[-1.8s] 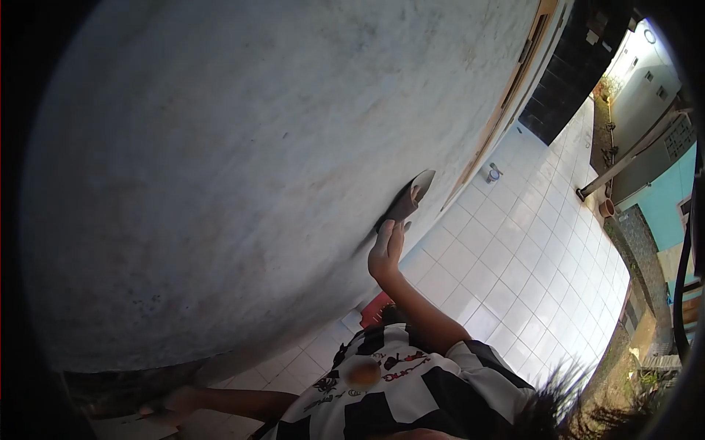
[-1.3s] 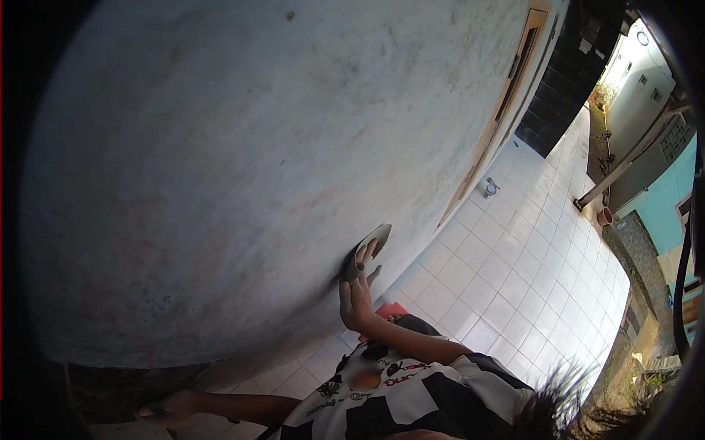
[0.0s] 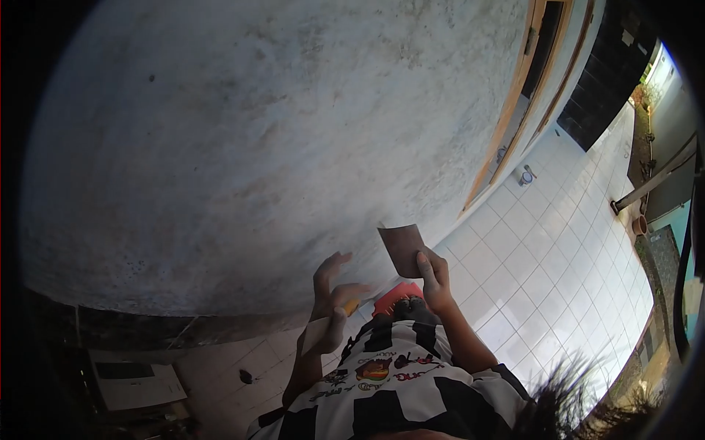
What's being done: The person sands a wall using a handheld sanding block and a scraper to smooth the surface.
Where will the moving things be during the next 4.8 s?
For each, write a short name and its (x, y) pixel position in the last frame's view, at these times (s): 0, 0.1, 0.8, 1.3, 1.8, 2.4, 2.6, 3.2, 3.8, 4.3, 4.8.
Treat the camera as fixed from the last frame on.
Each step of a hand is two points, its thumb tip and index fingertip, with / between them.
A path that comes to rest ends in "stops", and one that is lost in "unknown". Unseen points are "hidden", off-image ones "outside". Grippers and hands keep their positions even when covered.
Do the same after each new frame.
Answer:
brown sandpaper sheet: (403, 247) (388, 263) (398, 263) (303, 281) (147, 377) (166, 349) (164, 347) (163, 350) (161, 351) (160, 352) (155, 353)
metal scraper with wooden handle: (328, 322) (362, 310) (373, 281) (384, 265) (373, 243) (347, 259) (353, 249) (345, 260) (349, 257) (346, 259) (354, 248)
left hand: (340, 309)/(356, 287) (375, 296)/(382, 285) (373, 261)/(380, 242) (331, 316)/(274, 290) (217, 343)/(180, 350) (191, 302)/(158, 307) (185, 299)/(153, 305) (181, 305)/(153, 314) (177, 314)/(153, 324) (174, 316)/(152, 329) (167, 321)/(149, 335)
right hand: (422, 254)/(411, 260) (409, 267)/(406, 277) (394, 296)/(398, 271) (393, 282)/(398, 265) (359, 264)/(363, 262) (350, 260)/(341, 275) (355, 252)/(343, 268) (352, 259)/(342, 276) (351, 259)/(344, 278) (353, 257)/(345, 277) (358, 252)/(349, 270)

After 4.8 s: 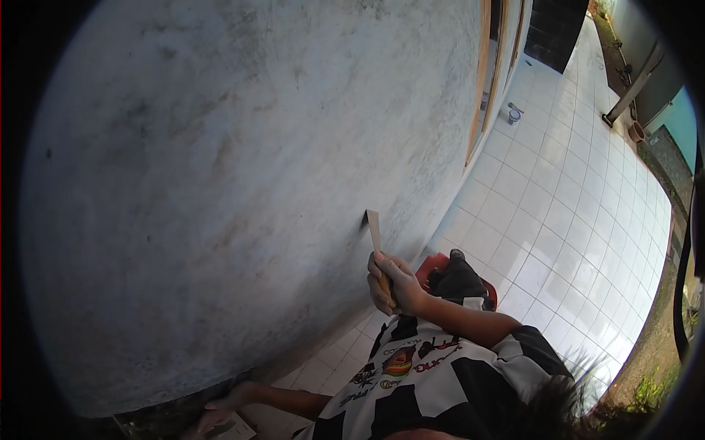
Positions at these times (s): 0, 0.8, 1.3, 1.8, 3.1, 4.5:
left hand: (208, 390)/(197, 407) (201, 404)/(199, 425) (204, 390)/(198, 428) unknown
right hand: (382, 251)/(379, 273) (381, 252)/(384, 283) (381, 247)/(377, 259) (377, 245)/(378, 263) (373, 241)/(397, 262) (373, 229)/(398, 253)

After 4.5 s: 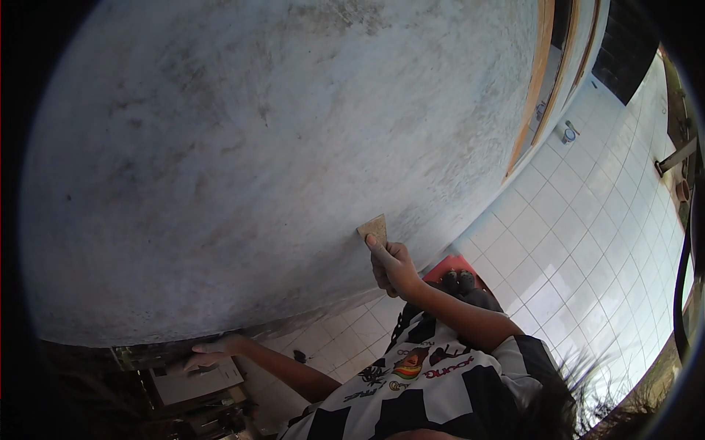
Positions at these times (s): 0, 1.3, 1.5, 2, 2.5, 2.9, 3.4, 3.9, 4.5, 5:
metal scraper with wooden handle: (377, 242) (377, 236) (374, 231) (379, 239) (378, 236) (377, 232) (382, 233) stops

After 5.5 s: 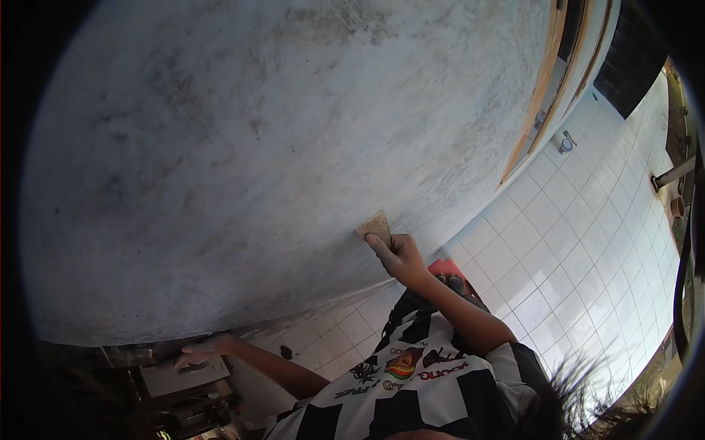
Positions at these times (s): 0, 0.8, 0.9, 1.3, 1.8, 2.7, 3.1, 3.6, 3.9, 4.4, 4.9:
metal scraper with wooden handle: (378, 234) (374, 231) (377, 235) (371, 243) (355, 266) (355, 261) (353, 267) (362, 253) (362, 254) (361, 259) (365, 250)
right hand: (368, 239)/(389, 263) (367, 237)/(386, 260) (367, 238)/(386, 262) (366, 237)/(383, 265) (358, 247)/(356, 275) (359, 244)/(358, 273) (358, 247)/(358, 274) (362, 238)/(363, 267) (363, 238)/(365, 268) (362, 239)/(365, 267) (365, 231)/(372, 261)

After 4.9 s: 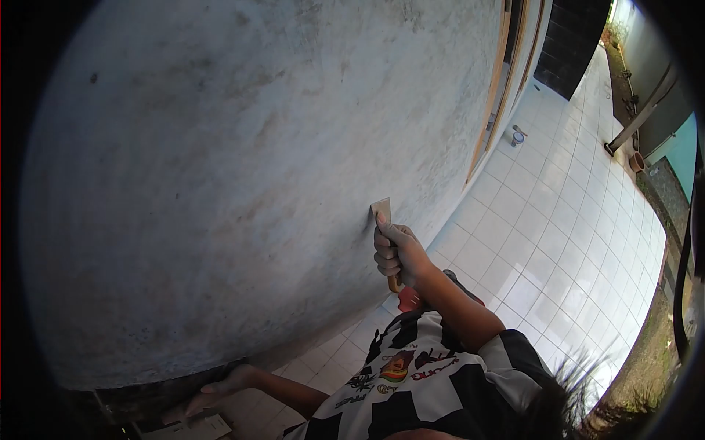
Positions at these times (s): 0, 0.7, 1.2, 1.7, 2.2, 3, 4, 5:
brown sandpaper sheet: (191, 408) (190, 406) (192, 408) (190, 408) (189, 414) (371, 230) (341, 252) (370, 234)
metal scraper with wooden handle: (386, 232) (386, 222) (378, 245) (379, 234) (416, 215) (477, 215) (486, 212) (483, 209)
left hand: (199, 388)/(187, 392) (199, 387)/(186, 397) (198, 388)/(186, 391) (198, 391)/(185, 397) (221, 396)/(184, 426) (415, 242)/(375, 227) (384, 248)/(341, 241) (415, 242)/(371, 226)
right hand: (384, 213)/(394, 243) (385, 204)/(394, 234) (375, 223)/(388, 253) (376, 222)/(387, 253) (417, 188)/(421, 221) (478, 194)/(480, 218) (488, 192)/(485, 210) (484, 202)/(470, 198)

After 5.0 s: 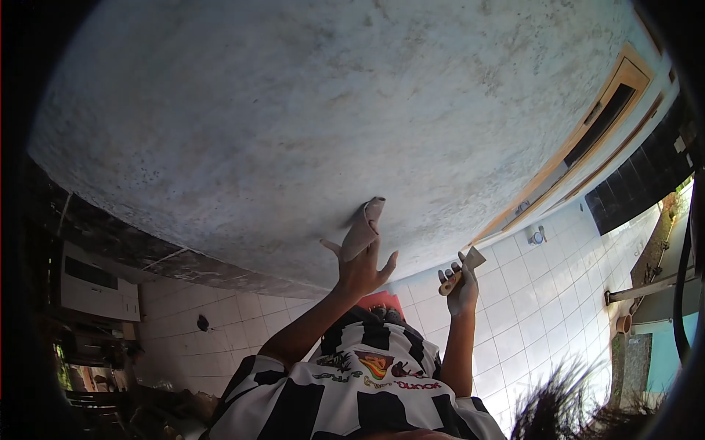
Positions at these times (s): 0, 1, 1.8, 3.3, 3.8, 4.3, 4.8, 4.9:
brown sandpaper sheet: (362, 228) (157, 281) (167, 275) stops
metal scraper with wooden handle: (464, 268) (378, 237) (373, 237) (363, 241) (363, 239) (363, 238) (388, 223) (401, 221)
left hand: (393, 257)/(367, 222) (170, 265)/(163, 256) (172, 264)/(178, 253) (173, 262)/(158, 258) (173, 263)/(151, 263) (173, 263)/(157, 259) stops
right hand: (468, 263)/(460, 253) (379, 233)/(375, 241) (379, 229)/(368, 244) (369, 230)/(358, 245) unknown

